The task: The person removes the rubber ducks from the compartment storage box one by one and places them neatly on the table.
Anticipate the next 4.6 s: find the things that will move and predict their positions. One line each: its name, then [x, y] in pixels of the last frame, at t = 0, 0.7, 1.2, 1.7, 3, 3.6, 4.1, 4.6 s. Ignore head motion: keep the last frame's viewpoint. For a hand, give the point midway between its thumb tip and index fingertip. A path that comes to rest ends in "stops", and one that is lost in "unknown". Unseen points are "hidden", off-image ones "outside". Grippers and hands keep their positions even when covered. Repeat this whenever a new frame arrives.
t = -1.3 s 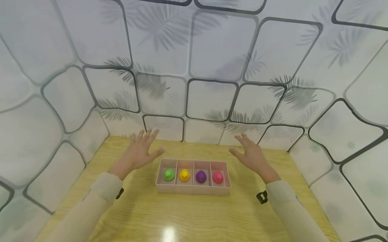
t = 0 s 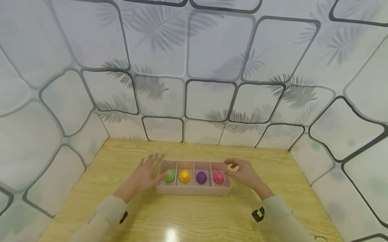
pink rubber duck: [218, 177] [218, 177] [218, 177] [218, 177] [220, 172] [228, 165] [240, 162] [243, 163]
left hand: [167, 162] [166, 168] [166, 170] unknown
right hand: [225, 167] [218, 173] [217, 176] [217, 178] [218, 173] [226, 167] [237, 161] [241, 163]

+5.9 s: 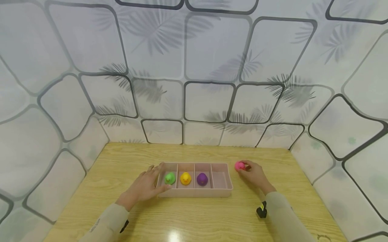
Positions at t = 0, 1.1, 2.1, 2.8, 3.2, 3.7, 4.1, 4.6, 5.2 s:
right hand: [239, 166] [240, 167] [228, 159] [216, 167] [212, 171] [204, 175] [202, 176] [201, 178] [200, 181]

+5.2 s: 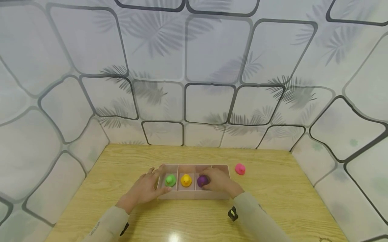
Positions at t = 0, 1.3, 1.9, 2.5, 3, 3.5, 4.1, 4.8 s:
purple rubber duck: [202, 181] [203, 177] [207, 168] [221, 163] [229, 160] [242, 158] [251, 159] [253, 163]
right hand: [201, 182] [201, 175] [206, 169] [219, 164] [226, 162] [239, 158] [249, 159] [252, 163]

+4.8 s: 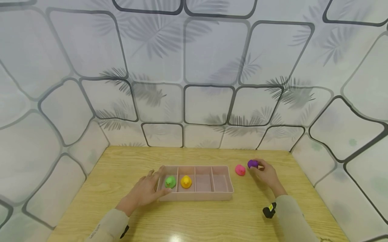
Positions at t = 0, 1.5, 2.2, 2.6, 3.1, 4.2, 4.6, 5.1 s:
right hand: [252, 164] [250, 166] [236, 156] [221, 160] [207, 166] [188, 177] [184, 180] [183, 181]

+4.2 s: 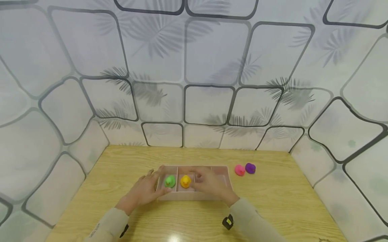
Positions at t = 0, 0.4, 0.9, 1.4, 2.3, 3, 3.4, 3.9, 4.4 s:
yellow rubber duck: [186, 181] [186, 181] [185, 182] [186, 181] [185, 182] [187, 179] [189, 176] [195, 170] [206, 167]
right hand: [187, 177] [184, 180] [183, 181] [183, 181] [183, 184] [182, 177] [186, 178] [193, 173] [202, 169]

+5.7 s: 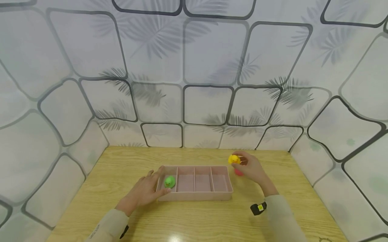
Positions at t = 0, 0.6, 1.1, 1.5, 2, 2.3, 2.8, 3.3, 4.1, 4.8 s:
yellow rubber duck: [235, 159] [250, 159] [259, 160] [262, 162] [264, 163] [262, 166] stops
right hand: [232, 159] [249, 158] [258, 159] [261, 161] [263, 162] [263, 165] [261, 165] [261, 166] [249, 154] [227, 154]

